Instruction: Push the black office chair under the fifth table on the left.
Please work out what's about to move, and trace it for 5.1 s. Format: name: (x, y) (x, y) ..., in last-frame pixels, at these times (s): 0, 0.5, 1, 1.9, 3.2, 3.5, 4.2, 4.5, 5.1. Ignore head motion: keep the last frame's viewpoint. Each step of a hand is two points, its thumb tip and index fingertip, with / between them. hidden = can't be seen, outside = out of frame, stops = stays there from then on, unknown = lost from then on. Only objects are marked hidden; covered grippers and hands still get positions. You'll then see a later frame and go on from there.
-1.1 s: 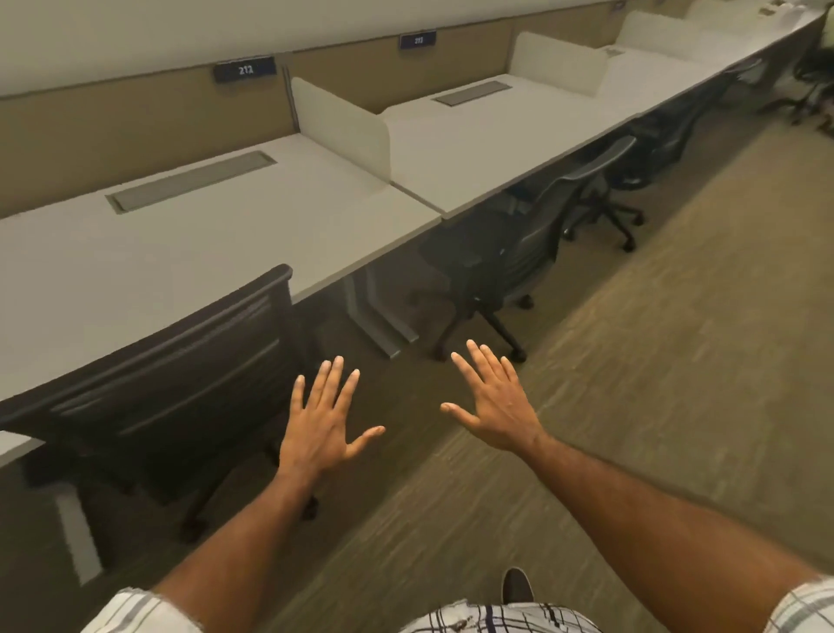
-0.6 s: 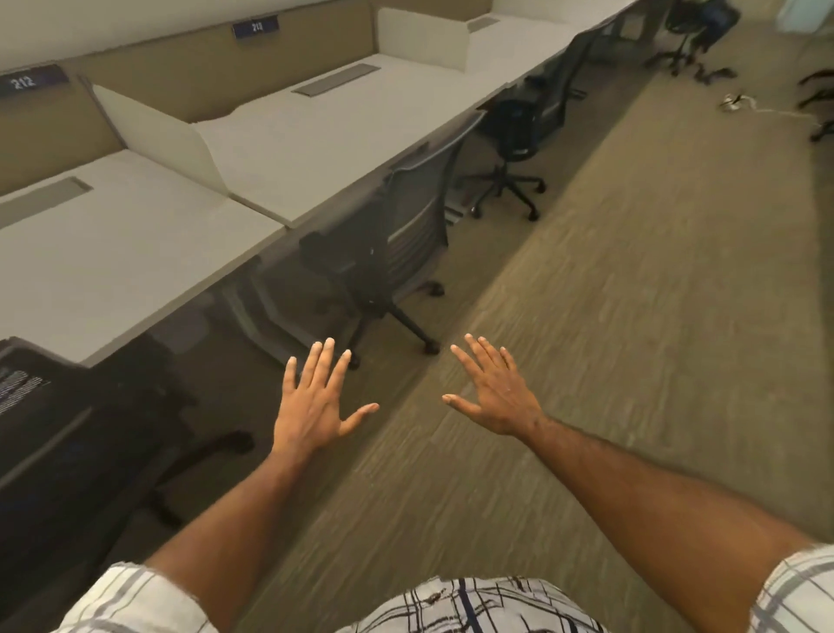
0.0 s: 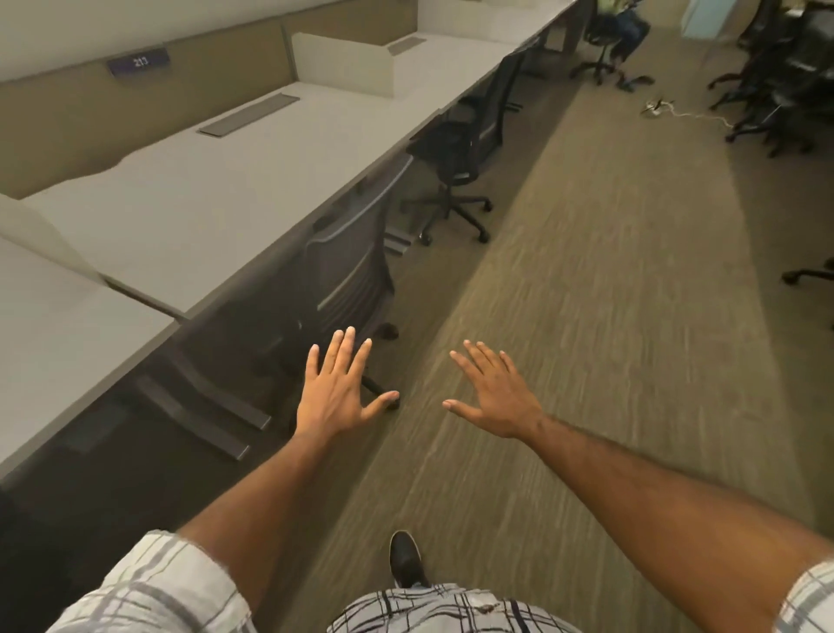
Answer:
black office chair: (344, 285) (344, 285) (344, 285) (379, 291) (384, 229) (376, 214) (378, 194) (389, 183) (389, 183)
left hand: (394, 380)/(363, 330) (362, 219)/(335, 189) (369, 203)/(338, 197) (420, 199)/(388, 218) (400, 150)/(377, 171) (387, 148)/(364, 166) (377, 145)/(352, 160) (386, 135)/(353, 141) (455, 101)/(425, 102)
right hand: (443, 392)/(455, 342) (411, 227)/(425, 196) (383, 178)/(379, 155) (421, 172)/(435, 175) (400, 137)/(408, 150) (392, 134)/(406, 141) (386, 127)/(397, 134) (399, 117)/(386, 121) (468, 111)/(454, 103)

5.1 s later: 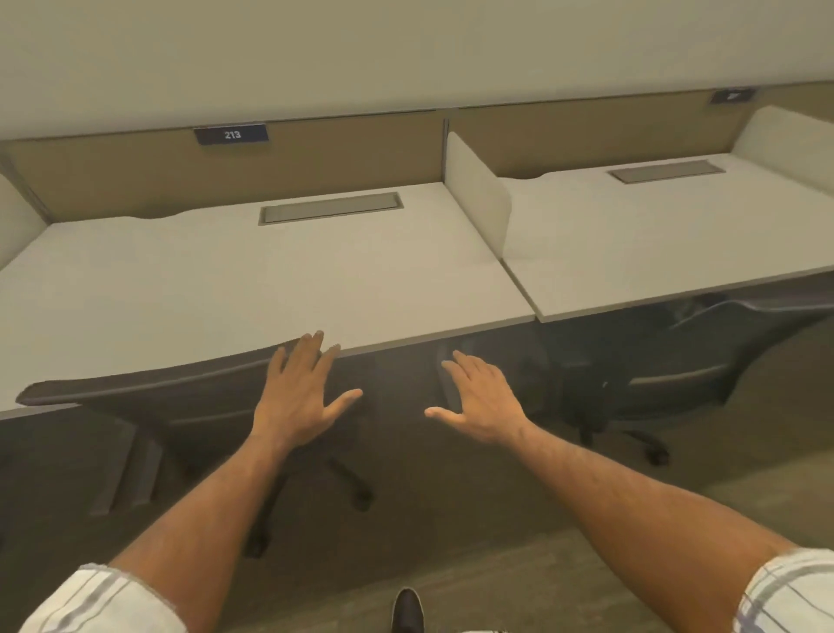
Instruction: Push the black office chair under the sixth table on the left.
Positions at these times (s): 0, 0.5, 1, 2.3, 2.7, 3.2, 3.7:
black office chair: (665, 372) (665, 372) (665, 372) (661, 360) (672, 355) (684, 344) (689, 342)
left hand: (357, 386)/(334, 346) (561, 425)/(519, 371) (804, 314)/(739, 282) (828, 265)/(774, 277) outside/(796, 265) outside/(805, 255) outside/(810, 255)
right hand: (426, 406)/(445, 360) (641, 431)/(654, 386) (826, 306)/(831, 273) outside outside outside outside

